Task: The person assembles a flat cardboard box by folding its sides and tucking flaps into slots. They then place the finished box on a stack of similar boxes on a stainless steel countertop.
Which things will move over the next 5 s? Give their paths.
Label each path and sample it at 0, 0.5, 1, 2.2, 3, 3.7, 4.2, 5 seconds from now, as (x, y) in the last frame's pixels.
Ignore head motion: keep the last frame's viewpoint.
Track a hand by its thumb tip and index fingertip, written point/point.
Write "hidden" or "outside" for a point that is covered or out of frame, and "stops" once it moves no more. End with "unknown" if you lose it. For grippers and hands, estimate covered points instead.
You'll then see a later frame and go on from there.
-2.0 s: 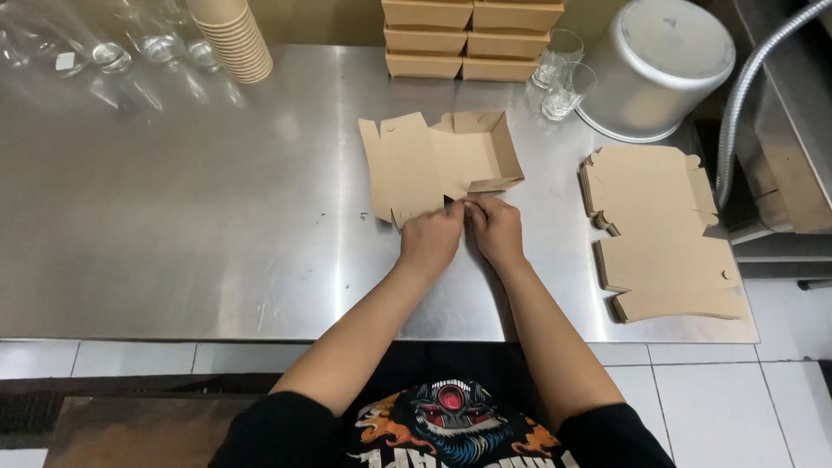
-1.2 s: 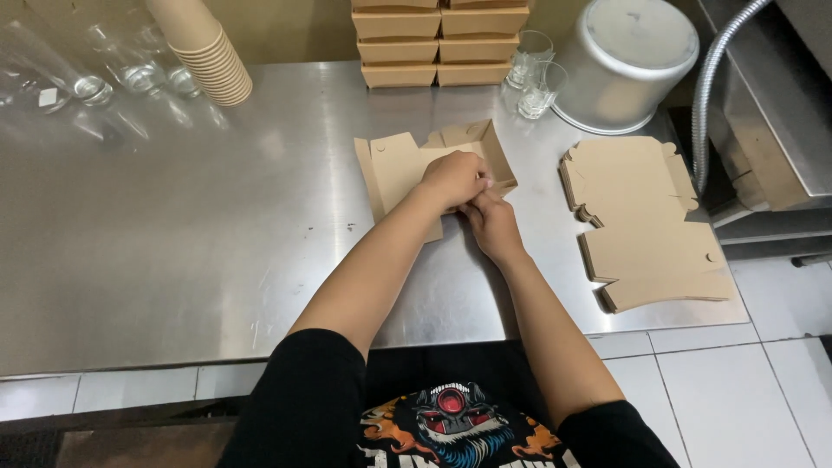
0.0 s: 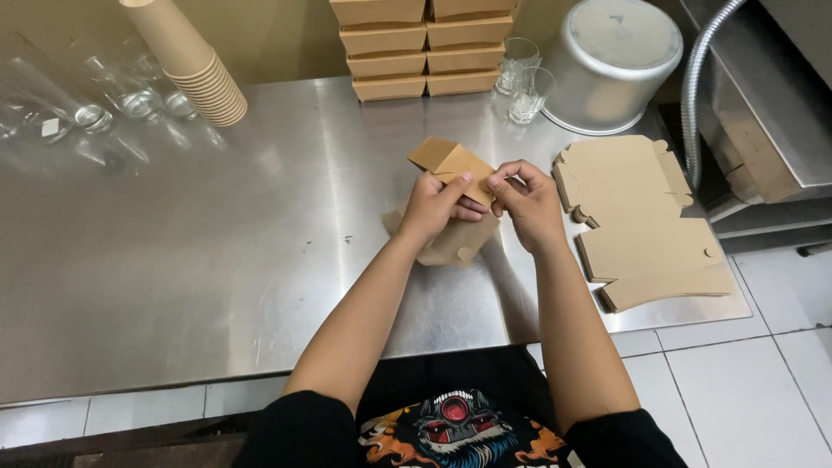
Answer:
brown cardboard clamshell box: (452, 198) (483, 193) (490, 205) (502, 213) (509, 227) (514, 232) (499, 223) (472, 159)
left hand: (470, 176)/(475, 179) (480, 167)/(495, 183) (497, 182)/(509, 205) (508, 179)/(527, 187) (507, 187)/(516, 197) (477, 167)/(480, 175) (458, 284)/(463, 240) (446, 206)/(440, 214)
right hand: (489, 177)/(494, 181) (521, 161)/(524, 172) (524, 174)/(533, 185) (536, 169)/(538, 169) (524, 175)/(536, 169) (528, 180)/(525, 146) (564, 151)/(554, 144) (486, 219)/(498, 172)

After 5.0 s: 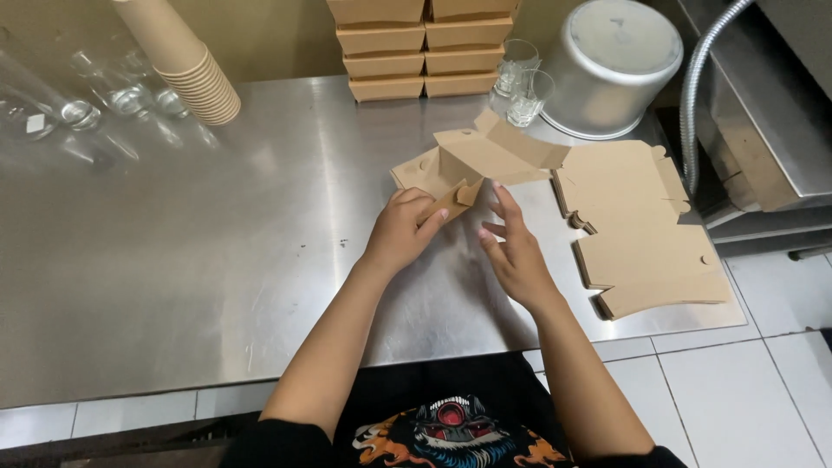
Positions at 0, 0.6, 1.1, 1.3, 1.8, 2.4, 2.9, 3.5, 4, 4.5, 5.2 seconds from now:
brown cardboard clamshell box: (471, 164) (473, 165) (481, 141) (493, 124) (508, 114) (540, 84) (570, 88) (498, 112) (454, 219) stops
left hand: (444, 211)/(437, 220) (449, 212)/(444, 219) (466, 185)/(465, 197) (469, 172)/(467, 191) (475, 166)/(474, 185) (496, 141)/(497, 156) (517, 143)/(518, 156) (497, 191)/(500, 209) (393, 213)/(350, 186) (403, 210)/(386, 178) (510, 295)/(502, 244)
right hand: (484, 226)/(497, 178) (481, 195)/(476, 178) (493, 171)/(491, 174) (498, 161)/(494, 163) (507, 155)/(504, 154) (532, 146)/(566, 106) (552, 146)/(560, 108) (543, 169)/(534, 147) (490, 211)/(483, 203) (494, 204)/(494, 196) (511, 244)/(523, 226)

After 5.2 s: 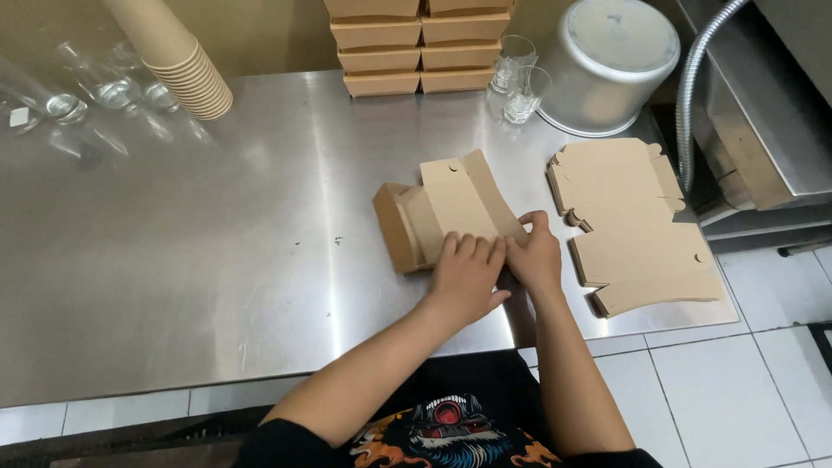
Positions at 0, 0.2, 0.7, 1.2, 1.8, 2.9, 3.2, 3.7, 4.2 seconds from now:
left hand: (507, 294)/(500, 242) (470, 267)/(474, 261) (460, 235)/(470, 221) (449, 274)/(455, 256) (444, 285)/(451, 256) (434, 282)/(450, 250) stops
right hand: (508, 242)/(521, 224) (507, 255)/(516, 228) (492, 273)/(488, 246) (496, 237)/(497, 238) (494, 261)/(496, 252) (477, 262)/(474, 250) (460, 267)/(454, 255) (492, 245)/(494, 240) (498, 241)/(493, 232)

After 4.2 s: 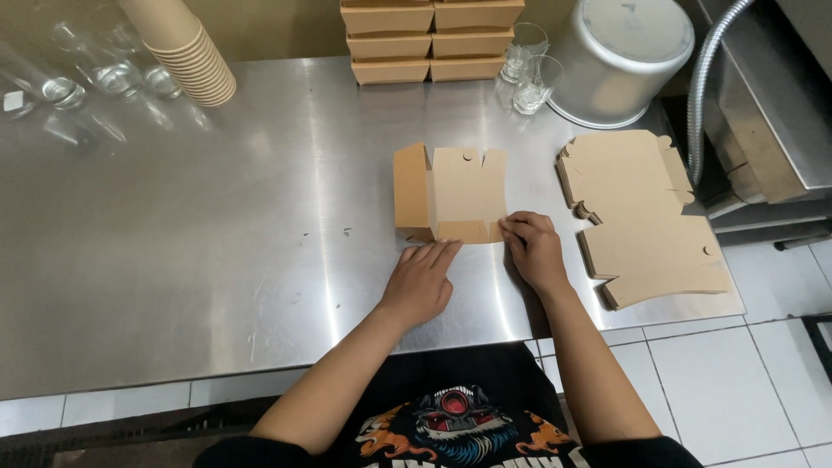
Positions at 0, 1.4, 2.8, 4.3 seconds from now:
brown cardboard clamshell box: (450, 195) (450, 195) (452, 190) (441, 174)
left hand: (443, 275)/(459, 244) (444, 275)/(461, 245) (422, 245)/(425, 220) (463, 233)/(457, 220)
right hand: (508, 233)/(503, 224) (500, 244)/(501, 223) (520, 211)/(541, 186) (489, 234)/(491, 170)

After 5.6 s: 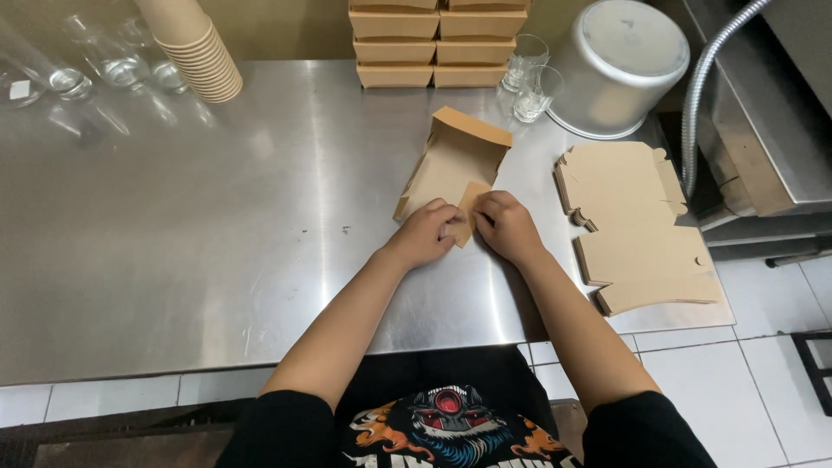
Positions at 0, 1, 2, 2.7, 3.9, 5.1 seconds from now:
left hand: (453, 238)/(462, 219) (460, 235)/(471, 216) (459, 235)/(471, 218) (456, 232)/(474, 212) (426, 200)/(416, 166) (481, 238)/(478, 217)
right hand: (475, 214)/(476, 210) (479, 227)/(481, 228) (477, 227)/(481, 231) (487, 208)/(490, 211) (457, 262)/(463, 203) (479, 233)/(486, 221)

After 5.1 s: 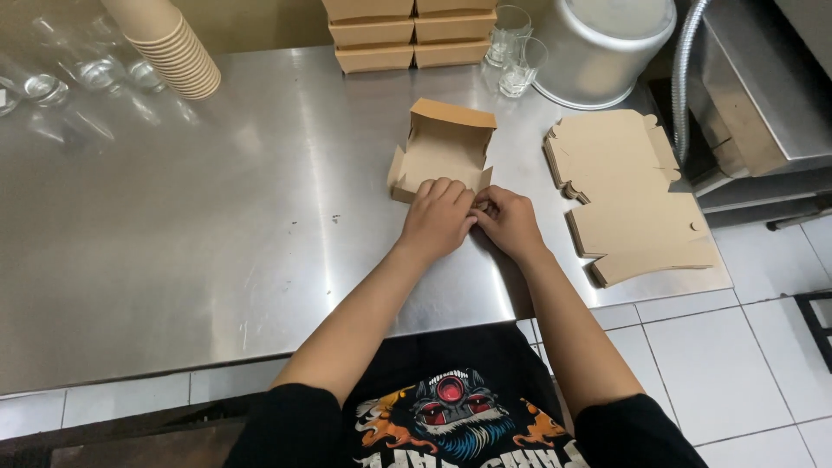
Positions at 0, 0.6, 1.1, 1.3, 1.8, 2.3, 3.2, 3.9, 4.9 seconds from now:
brown cardboard clamshell box: (445, 156) (448, 151) (449, 152) (450, 153) (450, 154) (450, 156) (456, 165) (426, 179) (410, 162)
left hand: (472, 220)/(469, 198) (470, 209)/(471, 205) (473, 211)/(474, 192) (472, 213)/(473, 197) (472, 214)/(478, 200) (478, 214)/(478, 202) (490, 217)/(495, 207) (434, 225)/(444, 207) (441, 207)/(436, 220)
right hand: (471, 214)/(477, 201) (488, 200)/(492, 179) (491, 197)/(495, 180) (489, 197)/(491, 181) (488, 198)/(491, 181) (500, 198)/(500, 186) (508, 196)/(510, 197) (475, 164)/(469, 160) (453, 202)/(454, 204)

